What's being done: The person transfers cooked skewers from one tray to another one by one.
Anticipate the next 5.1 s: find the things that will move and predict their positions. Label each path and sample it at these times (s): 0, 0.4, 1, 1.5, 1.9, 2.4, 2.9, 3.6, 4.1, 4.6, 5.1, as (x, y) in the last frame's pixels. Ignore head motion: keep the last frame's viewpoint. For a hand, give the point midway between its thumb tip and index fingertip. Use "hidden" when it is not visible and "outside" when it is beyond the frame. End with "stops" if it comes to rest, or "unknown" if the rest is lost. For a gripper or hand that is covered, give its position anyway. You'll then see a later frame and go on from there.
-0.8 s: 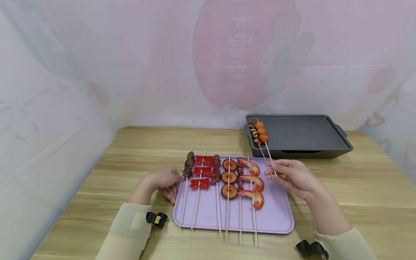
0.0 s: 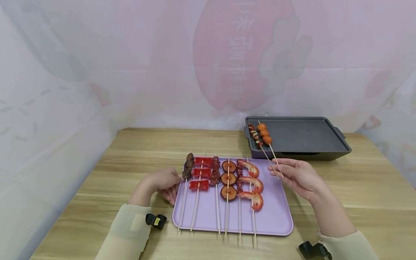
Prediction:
orange meatball skewer: (267, 140) (274, 140) (277, 137) (270, 142) (273, 147) (285, 161) (282, 180) (275, 185) (271, 189) (267, 191) (267, 191)
right hand: (269, 163) (272, 161) (279, 160) (276, 168) (283, 176) (293, 194) (297, 217) (289, 220) (278, 222) (270, 223) (271, 178)

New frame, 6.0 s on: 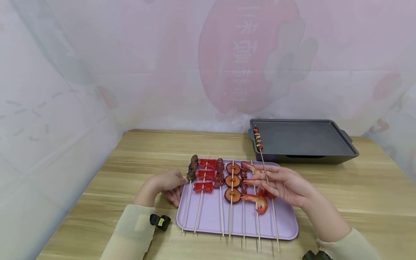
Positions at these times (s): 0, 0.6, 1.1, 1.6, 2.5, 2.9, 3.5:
mixed meat and vegetable skewer: (259, 144) (263, 144) (277, 142) (291, 151) (291, 188) (292, 193) (282, 194)
right hand: (254, 169) (258, 170) (272, 174) (288, 191) (305, 238) (305, 242) (290, 234)

